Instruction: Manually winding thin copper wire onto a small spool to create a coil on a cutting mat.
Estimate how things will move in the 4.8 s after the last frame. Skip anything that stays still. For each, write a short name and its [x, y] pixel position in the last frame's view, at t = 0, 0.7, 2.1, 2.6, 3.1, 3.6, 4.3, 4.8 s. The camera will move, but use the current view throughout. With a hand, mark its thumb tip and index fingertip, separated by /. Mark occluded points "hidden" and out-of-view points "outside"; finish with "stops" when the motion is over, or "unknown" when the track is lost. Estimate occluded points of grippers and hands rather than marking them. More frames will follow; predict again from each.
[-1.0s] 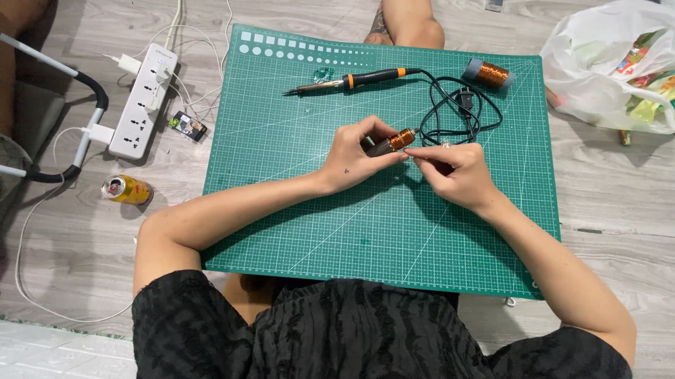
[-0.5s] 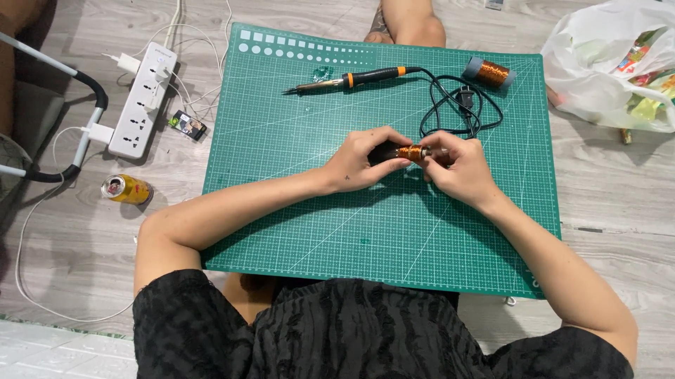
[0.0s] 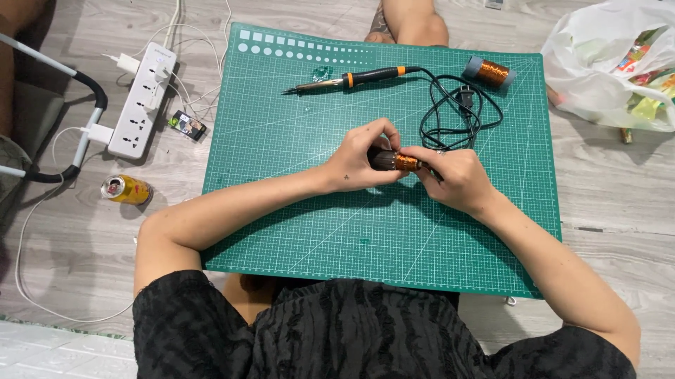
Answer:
small copper-wound spool with dark handle: [399, 161] [406, 150] [401, 169] [402, 148] [398, 142] [403, 154] [408, 177] [409, 179]
left hand: [405, 169]/[397, 147] [409, 160]/[409, 139] [405, 175]/[403, 156] [402, 160]/[399, 138] [404, 157]/[400, 133] [405, 163]/[404, 146] [406, 185]/[409, 165] [406, 186]/[404, 166]
right hand: [416, 161]/[405, 147] [414, 154]/[414, 142] [420, 162]/[424, 168] [415, 161]/[411, 165] [426, 154]/[413, 155] [427, 159]/[422, 167] [423, 158]/[411, 158] [425, 153]/[417, 157]

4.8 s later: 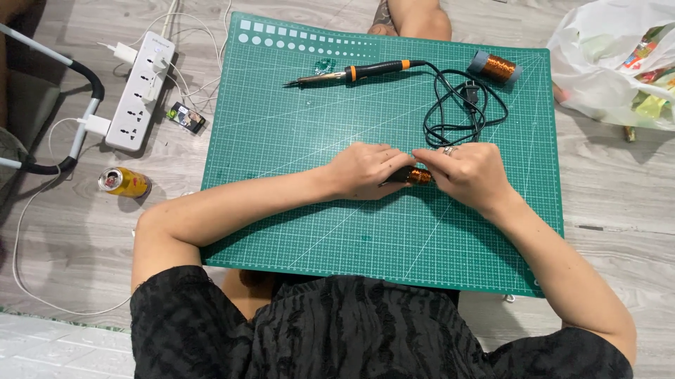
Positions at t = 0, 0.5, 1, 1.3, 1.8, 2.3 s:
small copper-wound spool with dark handle: [412, 175] [408, 151] [406, 144] [405, 139] [410, 164] [411, 165]
left hand: [409, 182]/[408, 162] [407, 173]/[405, 151] [406, 159]/[404, 135] [407, 153]/[402, 129] [411, 172]/[412, 151] [409, 174]/[411, 153]
right hand: [430, 149]/[422, 153] [423, 154]/[413, 157] [428, 154]/[413, 154] [428, 154]/[410, 154] [430, 169]/[409, 165] [433, 170]/[405, 162]

